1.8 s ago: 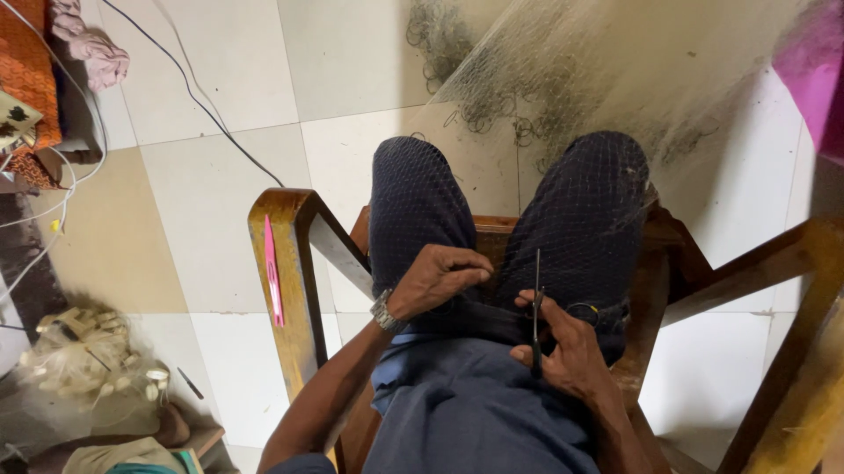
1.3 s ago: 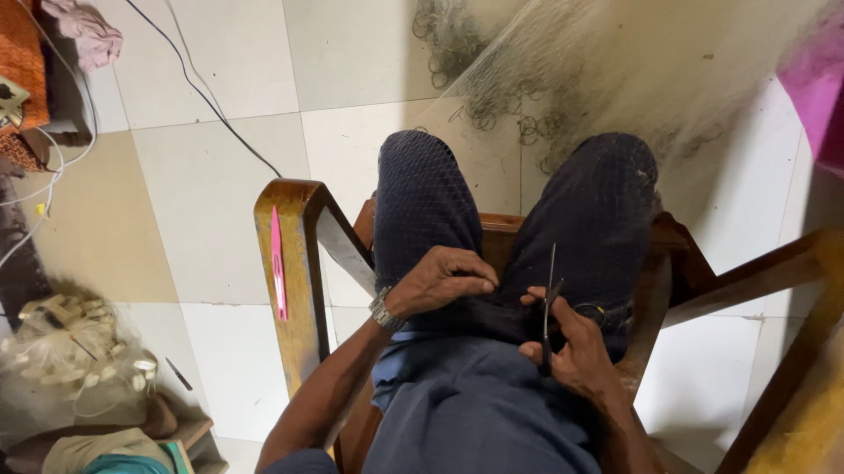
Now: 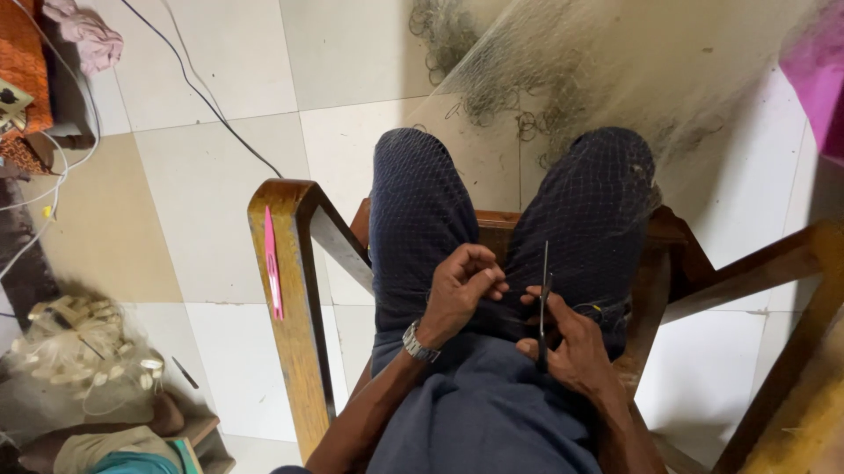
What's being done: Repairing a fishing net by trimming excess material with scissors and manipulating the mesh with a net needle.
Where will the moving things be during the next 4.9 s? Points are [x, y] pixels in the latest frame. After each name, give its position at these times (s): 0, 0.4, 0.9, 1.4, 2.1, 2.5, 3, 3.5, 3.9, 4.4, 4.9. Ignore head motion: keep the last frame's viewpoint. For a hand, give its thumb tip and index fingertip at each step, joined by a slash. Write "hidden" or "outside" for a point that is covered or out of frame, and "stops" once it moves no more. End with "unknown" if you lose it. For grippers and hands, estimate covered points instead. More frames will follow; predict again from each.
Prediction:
black-handled metal scissors: [543, 303] [545, 302] [543, 294] [549, 291] [535, 318] [523, 313] [563, 312] [539, 313] [528, 320] [517, 318] [514, 308]
translucent fishing net: [593, 95] [586, 95] [561, 101] [557, 101] [529, 109] [525, 110] [547, 103] [559, 107] [533, 110] stops
left hand: [495, 270]/[495, 263] [493, 281]/[493, 267] [485, 284]/[488, 268] [485, 280]/[479, 267] [468, 290]/[472, 275] [470, 290]/[473, 277] [464, 288]/[466, 276] [476, 290]/[477, 272] [477, 285]/[471, 275] [483, 284]/[472, 275] [481, 286]/[476, 281]
right hand: [515, 340]/[527, 289] [515, 339]/[526, 289] [510, 333]/[522, 286] [517, 329]/[528, 280] [508, 359]/[536, 314] [498, 349]/[528, 310] [528, 344]/[555, 310] [512, 349]/[535, 307] [501, 357]/[528, 313] [494, 353]/[524, 314] [492, 342]/[516, 305]

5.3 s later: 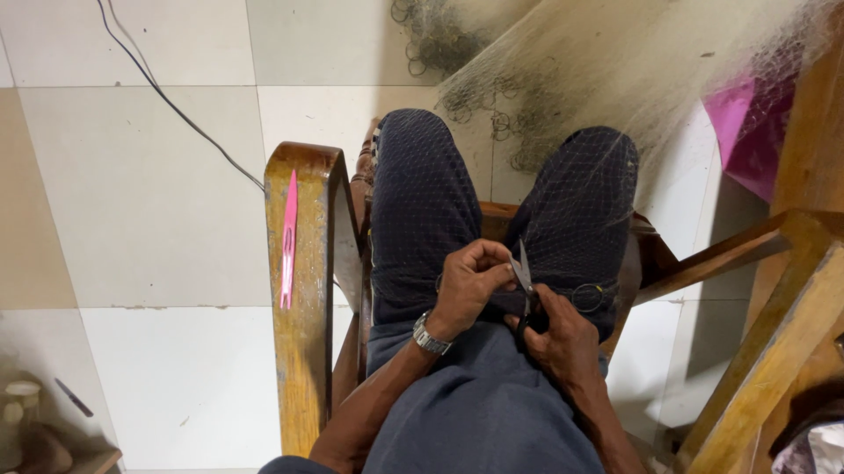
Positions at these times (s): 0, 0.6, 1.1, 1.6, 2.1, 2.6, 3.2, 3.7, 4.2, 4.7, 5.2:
black-handled metal scissors: [529, 290] [563, 306] [589, 305] [591, 304] [623, 286] [599, 263] [607, 267] [611, 264] [624, 266] [663, 239] [635, 141]
translucent fishing net: [588, 96] [591, 97] [596, 98] [585, 87] [578, 76] [573, 72] [572, 71] [574, 74] [584, 79] [613, 51] [565, 40]
left hand: [515, 266]/[511, 262] [511, 263]/[504, 258] [502, 257]/[505, 253] [505, 267]/[501, 263] [509, 278]/[510, 274] [516, 250]/[526, 229] [518, 244]/[522, 247] [508, 235]/[514, 238] [508, 248]/[513, 246] [516, 234]/[519, 232] [519, 217]/[525, 214]
right hand: [514, 321]/[533, 287] [527, 329]/[552, 298] [542, 331]/[565, 298] [557, 346]/[559, 306] [582, 324]/[591, 276] [556, 292]/[571, 249] [571, 301]/[581, 255] [572, 302]/[585, 252] [589, 304]/[594, 248] [604, 274]/[636, 226] [595, 164]/[619, 136]

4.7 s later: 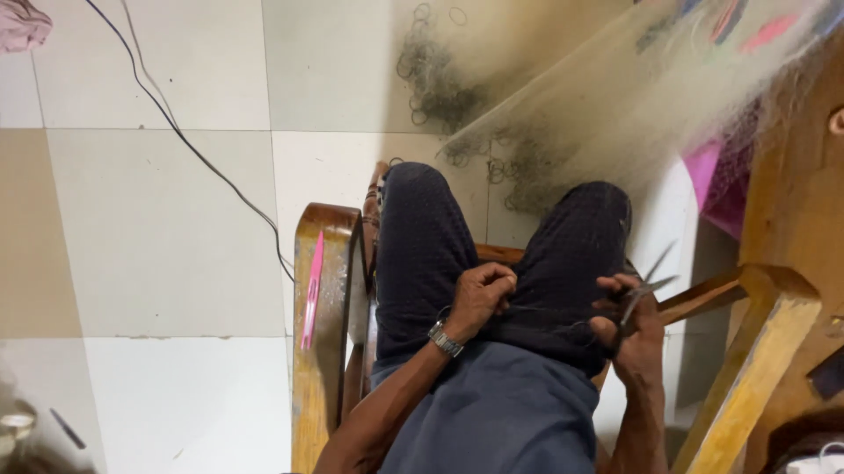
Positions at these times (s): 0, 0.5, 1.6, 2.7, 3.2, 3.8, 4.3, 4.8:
black-handled metal scissors: [641, 291] [614, 206] [640, 211] [639, 206] [639, 207] [636, 213] stops
translucent fishing net: [593, 132] [554, 120] [576, 135] [572, 138] [570, 137] [569, 138] [565, 137] [562, 136]
right hand: [591, 321]/[618, 278] [581, 225]/[601, 199] [618, 243]/[619, 206] [621, 236]/[617, 205] stops

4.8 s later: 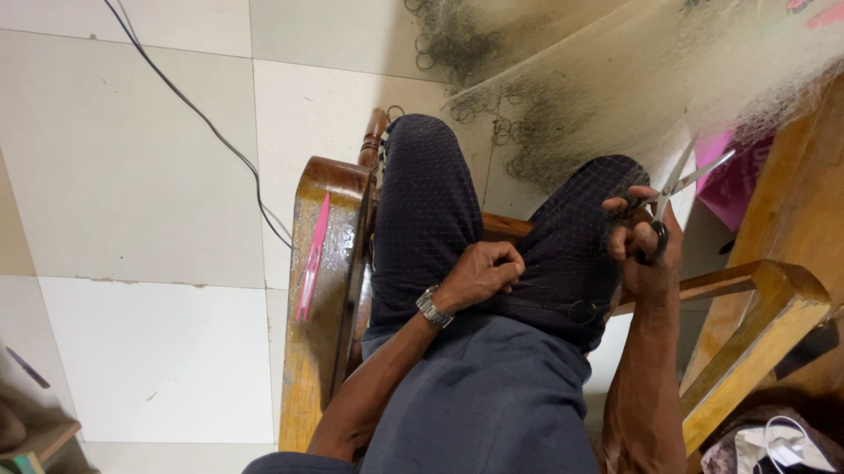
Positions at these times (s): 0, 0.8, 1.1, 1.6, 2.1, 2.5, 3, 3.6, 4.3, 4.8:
black-handled metal scissors: [662, 198] [659, 196] [658, 197] [618, 319] [544, 324] [538, 318] [532, 306] [562, 324] [541, 323] [526, 306]
translucent fishing net: [603, 105] [601, 104] [602, 105] [606, 109] [610, 112] [611, 111] [617, 114] [631, 123] [623, 117] [617, 118]
right hand: [642, 224]/[641, 189] [635, 223]/[637, 189] [632, 223]/[636, 190] [578, 346]/[588, 311] [532, 362]/[526, 351] [529, 350]/[522, 342] [518, 340]/[512, 326] [556, 358]/[537, 340] [542, 360]/[526, 351] [523, 336]/[509, 327]

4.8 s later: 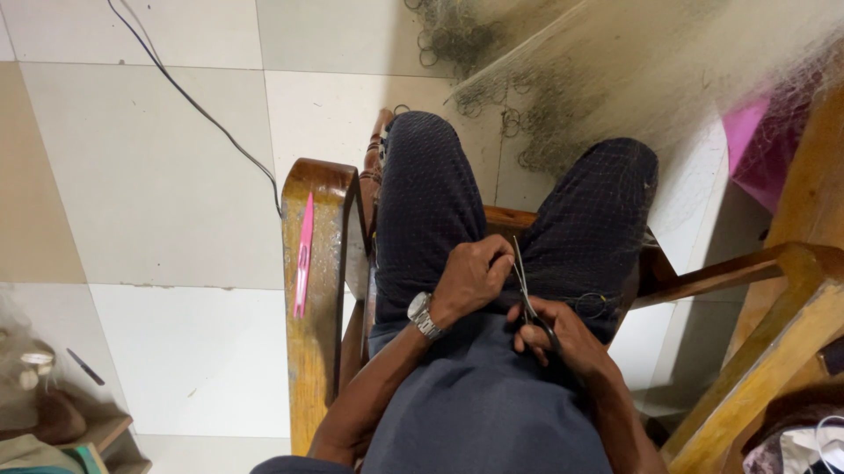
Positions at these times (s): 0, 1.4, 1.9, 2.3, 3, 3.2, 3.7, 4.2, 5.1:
black-handled metal scissors: [525, 298] [638, 305] [610, 301] [556, 287] [563, 286] [560, 288] [558, 307] [556, 308] [535, 297]
translucent fishing net: [607, 97] [639, 92] [638, 103] [668, 103] [659, 107] [661, 105] [670, 103] [663, 103] [657, 104]
left hand: [509, 256]/[513, 258] [451, 219]/[459, 213] [511, 255]/[511, 243] [520, 232]/[516, 233] [513, 239]/[509, 238] [513, 233]/[509, 236] [507, 250]/[506, 256] [504, 251]/[505, 258] [510, 256]/[503, 259]
right hand: [521, 329]/[509, 320] [614, 347]/[601, 311] [588, 343]/[579, 310] [530, 326]/[533, 279] [538, 327]/[534, 282] [550, 333]/[532, 295] [586, 346]/[541, 347] [576, 343]/[534, 342] [541, 330]/[518, 322]

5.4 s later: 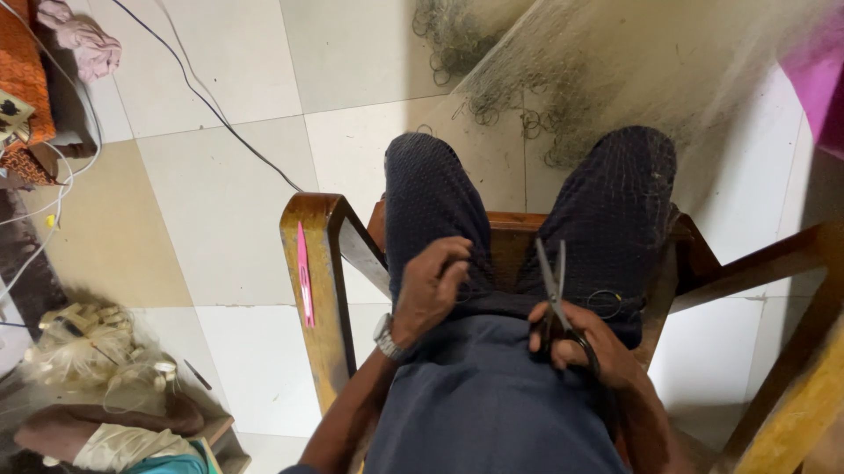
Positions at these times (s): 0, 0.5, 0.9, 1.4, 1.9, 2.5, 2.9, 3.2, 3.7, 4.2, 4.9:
black-handled metal scissors: [554, 303] [584, 299] [565, 306] [550, 307] [555, 306] [555, 305] [555, 307] [552, 306] [549, 306] [541, 305] [536, 295]
translucent fishing net: [612, 96] [620, 98] [637, 100] [627, 100] [646, 98] [644, 102] [648, 103] [655, 97] [668, 97] [660, 99] [653, 100]
left hand: [462, 261]/[467, 259] [497, 254]/[521, 231] [489, 249]/[489, 254] [490, 248]/[486, 255] [491, 245]/[490, 252] [495, 261]/[491, 265] [493, 249]/[488, 257] [490, 247]/[485, 257] [493, 247]/[489, 253] [488, 243]/[485, 251] [490, 241]/[486, 249]
right hand: [553, 348]/[529, 323] [579, 356]/[554, 320] [558, 352]/[539, 326] [537, 351]/[526, 325] [544, 353]/[531, 331] [547, 351]/[532, 327] [547, 351]/[532, 328] [544, 354]/[536, 336] [543, 353]/[539, 338] [537, 354]/[536, 338] [528, 340]/[552, 316]

